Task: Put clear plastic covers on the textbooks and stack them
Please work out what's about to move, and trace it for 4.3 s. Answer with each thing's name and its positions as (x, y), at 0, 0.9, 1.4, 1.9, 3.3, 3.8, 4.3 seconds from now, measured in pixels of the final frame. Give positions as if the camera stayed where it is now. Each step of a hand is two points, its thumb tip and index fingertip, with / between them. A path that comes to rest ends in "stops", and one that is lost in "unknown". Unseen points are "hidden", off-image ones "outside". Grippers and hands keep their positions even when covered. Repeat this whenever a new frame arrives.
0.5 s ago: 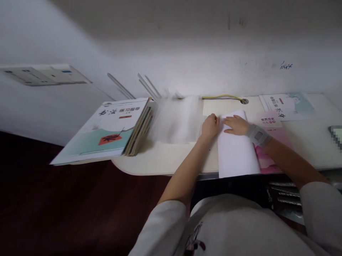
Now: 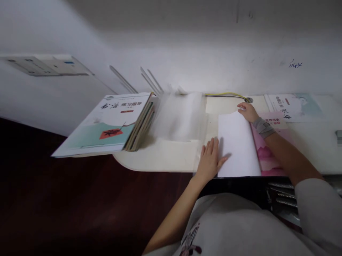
pink history textbook in clear cover: (254, 144) (251, 144) (249, 145) (248, 145) (262, 146) (274, 138) (275, 142)
left hand: (225, 157)/(218, 139) (239, 173)/(244, 161) (233, 175)/(237, 162) (238, 175)/(243, 163) (212, 141)/(214, 124) (259, 121)/(253, 112) (273, 133)/(263, 121)
right hand: (239, 111)/(236, 108) (239, 125)/(239, 112) (237, 127)/(237, 114) (236, 130)/(234, 117) (247, 175)/(251, 149) (276, 163)/(276, 158) (301, 166)/(310, 152)

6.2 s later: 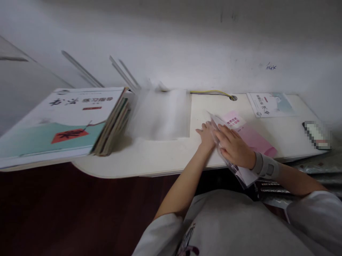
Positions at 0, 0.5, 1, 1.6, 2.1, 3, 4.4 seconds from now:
pink history textbook in clear cover: (240, 144) (246, 142) (247, 143) (247, 141) (241, 146) (226, 143) (225, 141)
left hand: (218, 129)/(216, 123) (215, 124)/(209, 116) (216, 126)/(210, 118) (217, 128)/(210, 119) (232, 115)/(229, 115) (206, 123)/(199, 123) (207, 136)/(199, 127)
right hand: (222, 148)/(210, 131) (254, 118)/(256, 121) (250, 118)/(259, 123) (258, 118)/(263, 121) (275, 147)/(278, 154) (245, 119)/(241, 116) (240, 141)/(240, 131)

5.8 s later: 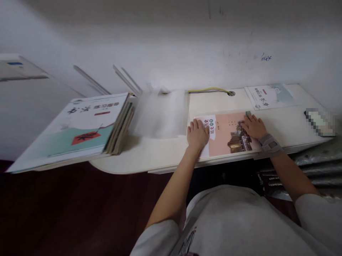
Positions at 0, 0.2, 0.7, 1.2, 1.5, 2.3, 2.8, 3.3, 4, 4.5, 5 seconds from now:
pink history textbook in clear cover: (226, 135) (226, 136) (225, 136) (224, 134) (223, 134) (227, 137) (226, 138) (223, 138) (235, 124) (266, 95) (268, 96)
left hand: (206, 127)/(197, 120) (209, 121)/(201, 113) (203, 120)/(193, 116) (196, 116)/(190, 109) (200, 114)/(198, 114) (196, 118)/(195, 118) (203, 120)/(198, 119) (196, 113)/(198, 120) (212, 127)/(207, 121) (250, 96)/(247, 92) (244, 92)/(241, 88)
right hand: (243, 123)/(245, 116) (232, 120)/(233, 113) (228, 119)/(230, 112) (229, 117)/(228, 111) (229, 115)/(227, 111) (248, 113)/(249, 117) (240, 116)/(237, 117) (240, 116)/(237, 115) (259, 111)/(260, 103) (266, 124)/(265, 117) (265, 125)/(264, 118)

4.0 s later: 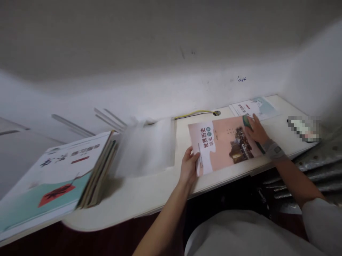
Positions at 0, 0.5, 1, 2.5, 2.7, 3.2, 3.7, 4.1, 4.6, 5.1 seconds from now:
pink history textbook in clear cover: (224, 144) (251, 109) (252, 111) stops
clear plastic book cover: hidden hidden hidden (206, 117) (194, 121) (206, 153) stops
white and teal calligraphy textbook: (53, 181) (53, 181) (53, 181) (53, 181) (53, 181) (53, 181) (56, 189) (51, 154) (181, 156) (185, 162)
left hand: (201, 153)/(196, 147) (236, 112)/(233, 109) (228, 111)/(225, 107) (200, 146)/(204, 148) (159, 158)/(166, 158) (155, 172)/(154, 168) (91, 190)/(84, 187) outside (155, 175)/(156, 168) (156, 177)/(156, 171)
right hand: (246, 127)/(246, 118) (255, 139)/(252, 132) (255, 139)/(253, 132) unknown

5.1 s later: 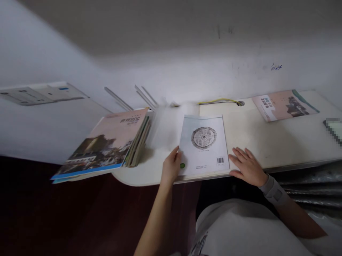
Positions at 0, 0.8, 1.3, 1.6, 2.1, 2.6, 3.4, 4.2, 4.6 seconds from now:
white and teal calligraphy textbook: (204, 145) (199, 146) (199, 146) (221, 139) (223, 139) (225, 138) (231, 138) (230, 140) (227, 140)
left hand: (181, 153)/(180, 148) (193, 165)/(182, 162) (216, 162)/(198, 148) (238, 156)/(248, 142) (245, 160)/(251, 155) (247, 158)/(252, 153) (260, 165)/(263, 162) (250, 130)/(248, 122) (249, 126)/(248, 120)
right hand: (232, 171)/(229, 156) (224, 181)/(221, 163) (226, 175)/(224, 162) (255, 153)/(262, 141) (262, 150)/(260, 144) (265, 149)/(260, 149) (267, 149)/(262, 144) (258, 147)/(253, 141) (253, 130)/(251, 124)

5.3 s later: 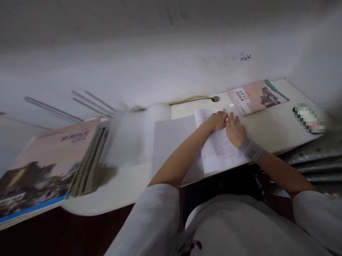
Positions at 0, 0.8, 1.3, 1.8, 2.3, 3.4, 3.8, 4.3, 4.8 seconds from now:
clear plastic book cover: (204, 145) (205, 146) (206, 147) (209, 145) (212, 145) (213, 145) (211, 143) stops
white and teal calligraphy textbook: (199, 145) (200, 145) (200, 145) (203, 145) (207, 144) stops
left hand: (228, 121)/(227, 116) (237, 133)/(228, 117) (211, 168)/(217, 150) (218, 163)/(226, 152) (221, 163)/(231, 153) (209, 109)/(209, 110) (210, 111)/(207, 112) (214, 111)/(209, 110) (214, 112)/(210, 111)
right hand: (230, 126)/(227, 118) (242, 138)/(245, 127) (243, 138)/(245, 128) (243, 137)/(244, 128) (248, 123)/(248, 113) (247, 124)/(244, 119) (245, 122)/(246, 124) (245, 121)/(244, 122) (250, 125)/(250, 126)

